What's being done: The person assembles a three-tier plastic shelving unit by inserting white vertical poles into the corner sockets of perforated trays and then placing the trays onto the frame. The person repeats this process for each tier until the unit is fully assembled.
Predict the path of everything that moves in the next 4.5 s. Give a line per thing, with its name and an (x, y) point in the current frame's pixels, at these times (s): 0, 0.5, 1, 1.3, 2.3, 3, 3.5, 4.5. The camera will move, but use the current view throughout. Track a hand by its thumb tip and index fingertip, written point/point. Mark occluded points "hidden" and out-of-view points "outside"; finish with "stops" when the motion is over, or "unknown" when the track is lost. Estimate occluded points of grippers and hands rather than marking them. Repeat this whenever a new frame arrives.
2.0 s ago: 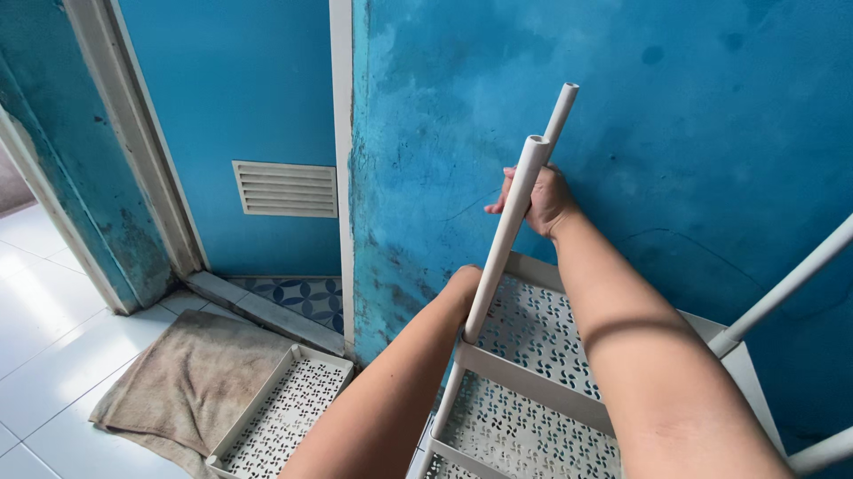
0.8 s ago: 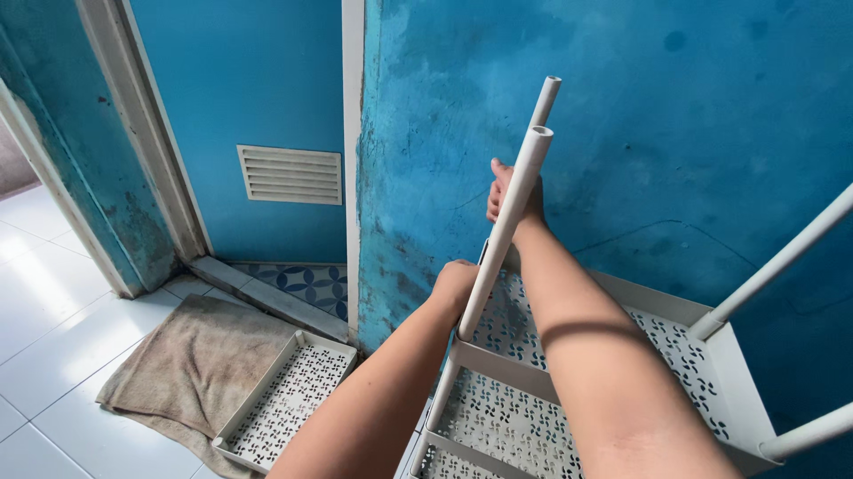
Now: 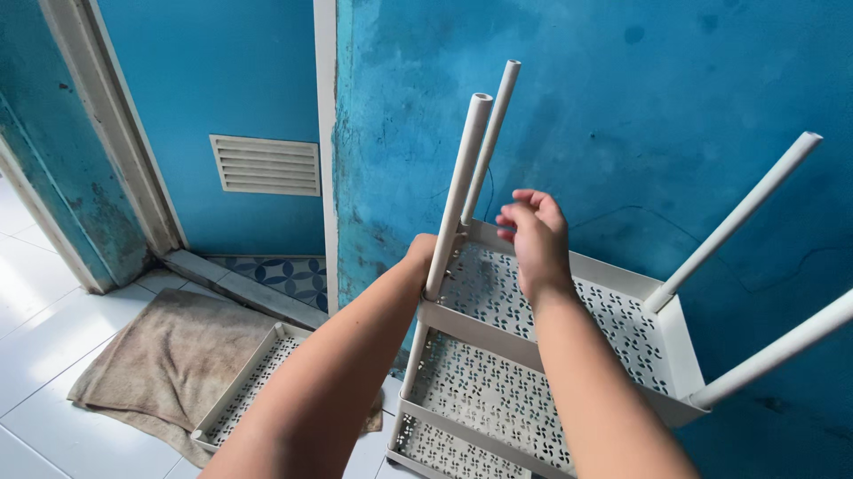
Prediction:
white perforated plastic tray: (251, 386) (251, 386) (251, 386) (251, 386) (266, 376) (174, 331) (96, 225) outside
white tiered shelving frame: (533, 346) (537, 321) stops
left hand: (467, 238)/(468, 252) (377, 277)/(381, 283) (266, 340)/(274, 336) (249, 388)/(256, 387) (282, 444)/(282, 451) (145, 413)/(158, 405) (72, 303)/(108, 300) (244, 4)/(288, 11)
right hand: (513, 212)/(518, 200) (380, 291)/(375, 285) (324, 361)/(328, 353) (318, 387)/(326, 379) (337, 406)/(345, 401) (338, 317)/(344, 316) (295, 195)/(306, 167) outside

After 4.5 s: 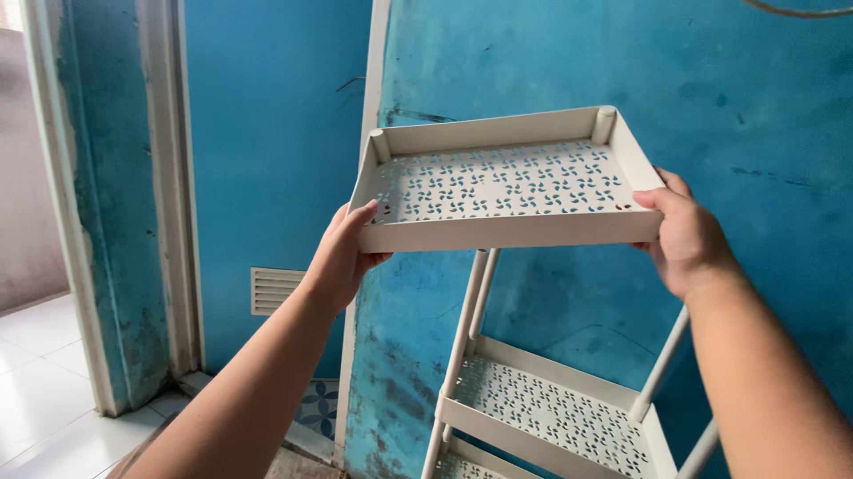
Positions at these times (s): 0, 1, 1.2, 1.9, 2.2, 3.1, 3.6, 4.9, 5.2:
white perforated plastic tray: (504, 184) (643, 229) (635, 236) (632, 244) (625, 247) (567, 230) (568, 231) (409, 197) (388, 195)
white tiered shelving frame: (553, 412) (553, 412) (553, 412) (553, 412) (553, 412) (496, 396) (494, 400) (421, 375) (413, 373)
left hand: (368, 204)/(379, 201) (495, 190)/(503, 227) (484, 186)/(495, 214) (480, 199)/(490, 219) (473, 200)/(482, 217) (425, 192)/(435, 213) (430, 196)/(439, 230) (264, 186)/(286, 223) (241, 191)/(254, 224)
right hand: (643, 192)/(632, 167) (820, 255)/(813, 232) (807, 253)/(791, 239) (808, 260)/(792, 242) (795, 264)/(767, 252) (724, 238)/(677, 249) (729, 242)/(686, 252) (535, 172)/(517, 188) (512, 169)/(495, 187)

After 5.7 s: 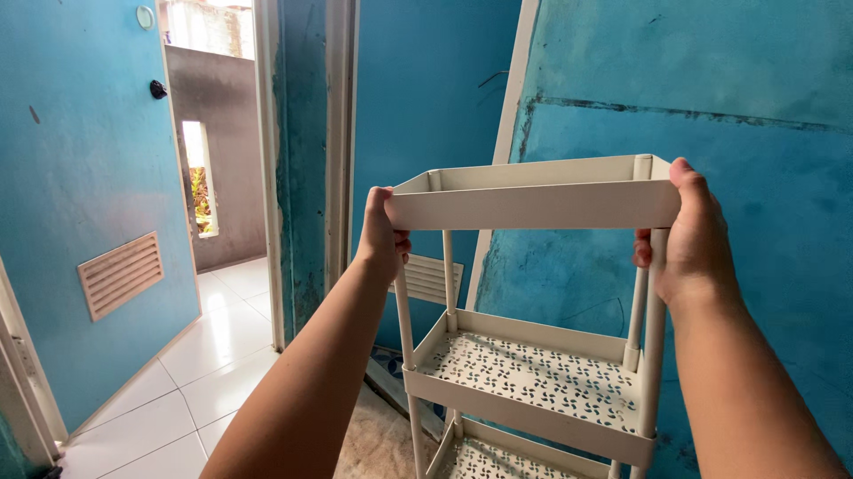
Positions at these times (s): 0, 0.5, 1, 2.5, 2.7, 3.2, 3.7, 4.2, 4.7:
white perforated plastic tray: (533, 196) (542, 200) (558, 199) (556, 205) (559, 206) (569, 212) (585, 212) (628, 228) (729, 258)
white tiered shelving frame: (530, 383) (538, 385) (547, 377) (546, 380) (547, 382) (548, 387) (553, 387) (579, 406) (641, 450)
left hand: (388, 191)/(398, 219) (400, 193)/(416, 213) (411, 193)/(428, 217) (409, 194)/(422, 221) (412, 195)/(424, 222) (417, 195)/(438, 223) (432, 193)/(449, 217) (469, 193)/(484, 224) (546, 196)/(551, 215)
right hand: (679, 164)/(647, 189) (693, 175)/(654, 206) (734, 184)/(689, 198) (742, 181)/(666, 232) (748, 180)/(662, 230) (729, 187)/(681, 229) (764, 195)/(710, 236) (836, 235)/(776, 269) outside

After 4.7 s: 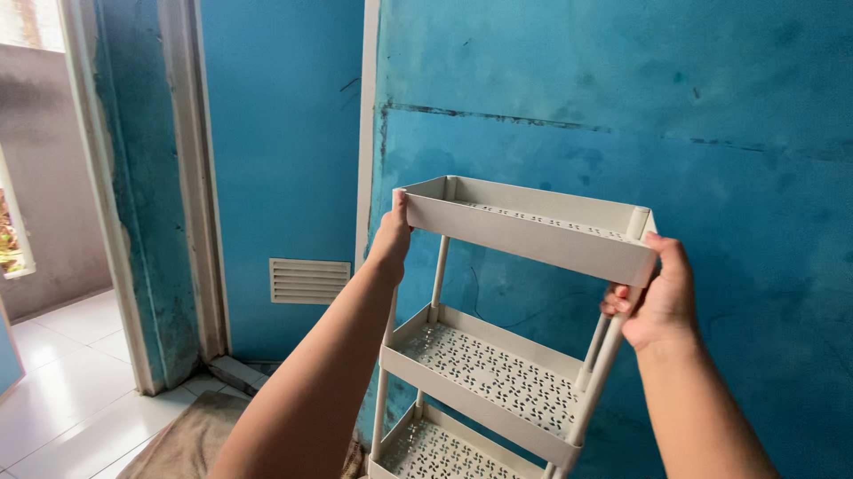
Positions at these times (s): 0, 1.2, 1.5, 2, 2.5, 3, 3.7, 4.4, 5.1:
white perforated plastic tray: (526, 226) (499, 222) (493, 223) (494, 220) (523, 226) (522, 227) (514, 222) (494, 222) (463, 229)
white tiered shelving frame: (482, 379) (478, 389) (472, 384) (469, 378) (485, 385) (490, 387) (480, 371) (448, 371) (438, 373)
left hand: (400, 192)/(412, 208) (472, 216)/(405, 214) (467, 216)/(401, 213) (466, 211)/(403, 205) (506, 218)/(430, 210) (517, 218)/(436, 212) (520, 229)/(488, 214) (380, 249)/(370, 224) (388, 245)/(378, 238)
right hand: (653, 234)/(620, 254) (637, 196)/(578, 243) (601, 205)/(577, 238) (609, 202)/(570, 236) (632, 223)/(606, 243) (638, 233)/(610, 251) (532, 292)/(609, 227) (589, 268)/(600, 246) (395, 183)/(411, 183)

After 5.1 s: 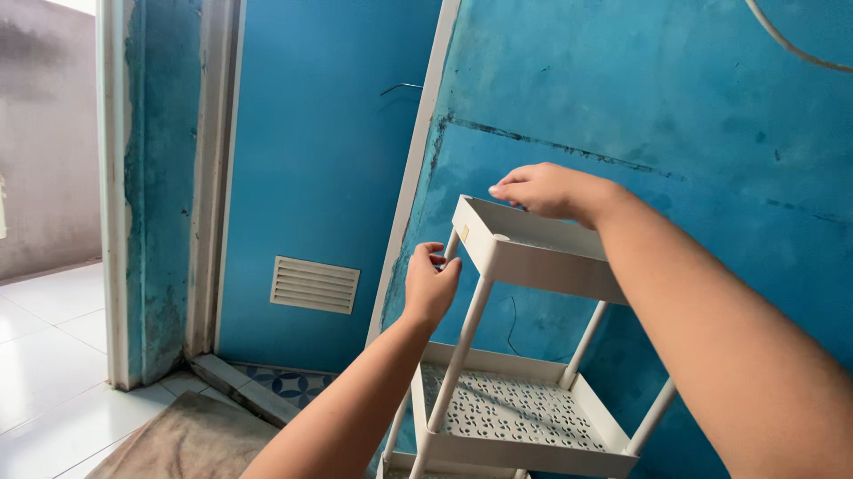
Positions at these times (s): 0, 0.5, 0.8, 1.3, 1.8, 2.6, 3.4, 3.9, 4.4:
white perforated plastic tray: (553, 253) (584, 257) (586, 256) (578, 257) (572, 261) (591, 266) (617, 253) (621, 256) (608, 256)
white tiered shelving frame: (517, 410) (513, 381) (504, 381) (509, 392) (509, 396) (520, 402) (542, 397) (541, 394) (554, 407)
left hand: (457, 258)/(441, 248) (462, 235)/(450, 210) (462, 241)/(455, 225) (454, 191)/(465, 252) (461, 197)/(466, 234) (461, 199)/(466, 229) (506, 307)/(503, 212) (500, 280)/(507, 230) (489, 269)/(496, 226)
right hand: (493, 195)/(498, 194) (474, 221)/(464, 195) (476, 223)/(465, 200) (468, 230)/(466, 201) (468, 230)/(467, 205) (469, 209)/(467, 210) (504, 301)/(527, 232) (479, 287)/(527, 236) (577, 291)/(617, 253)

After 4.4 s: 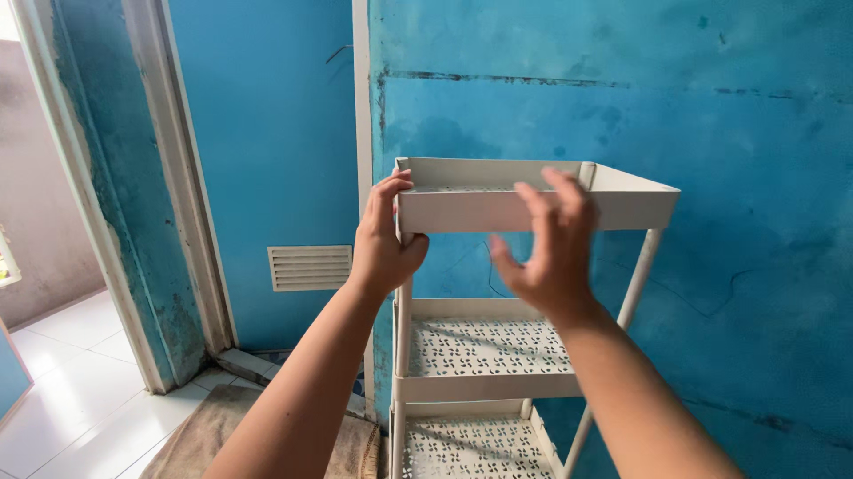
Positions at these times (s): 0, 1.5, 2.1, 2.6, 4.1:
white perforated plastic tray: (526, 194) (518, 192) (494, 186) (358, 186) (273, 199)
white tiered shelving frame: (490, 353) (542, 363) (504, 349) (379, 354) (290, 379)
left hand: (414, 229)/(406, 184) (612, 267)/(626, 209) (521, 203)/(478, 219) (253, 167)/(263, 201) (100, 180)/(148, 176)
right hand: (498, 236)/(525, 190) (601, 250)/(635, 208) (560, 257)/(604, 179) (426, 226)/(430, 171) (274, 258)/(273, 205)

